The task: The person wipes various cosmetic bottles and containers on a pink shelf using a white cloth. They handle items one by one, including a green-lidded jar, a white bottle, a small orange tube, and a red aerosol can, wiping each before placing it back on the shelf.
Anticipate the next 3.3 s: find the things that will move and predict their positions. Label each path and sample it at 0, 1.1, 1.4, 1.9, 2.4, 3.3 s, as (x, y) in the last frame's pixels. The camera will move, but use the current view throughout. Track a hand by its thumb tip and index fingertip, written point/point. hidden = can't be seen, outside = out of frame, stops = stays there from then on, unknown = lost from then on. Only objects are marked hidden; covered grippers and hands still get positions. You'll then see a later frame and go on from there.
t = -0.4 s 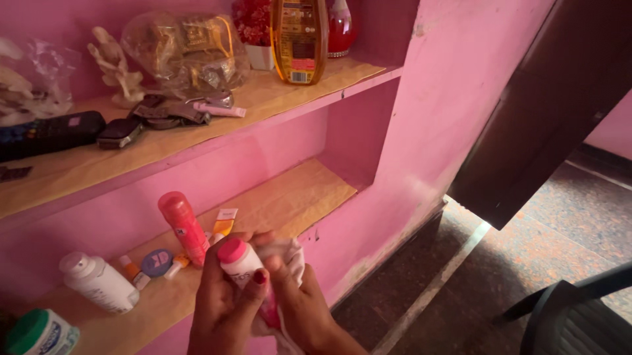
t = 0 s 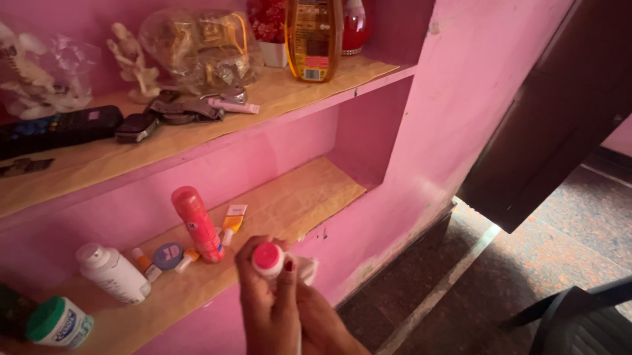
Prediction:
small white bottle with pink cap: (271, 266) (176, 259) (168, 266) (162, 268) (168, 255) hidden
white cloth: (303, 273) (223, 273) (211, 265) (197, 264) (220, 253) (347, 120)
left hand: (290, 262)/(268, 239) (195, 259)/(175, 244) (184, 266)/(164, 261) (175, 265)/(155, 261) (194, 259)/(157, 240) (287, 70)/(281, 18)
right hand: (288, 264)/(264, 267) (227, 256)/(217, 250) (211, 250)/(204, 244) (200, 253)/(193, 246) (223, 245)/(217, 234) (358, 96)/(350, 87)

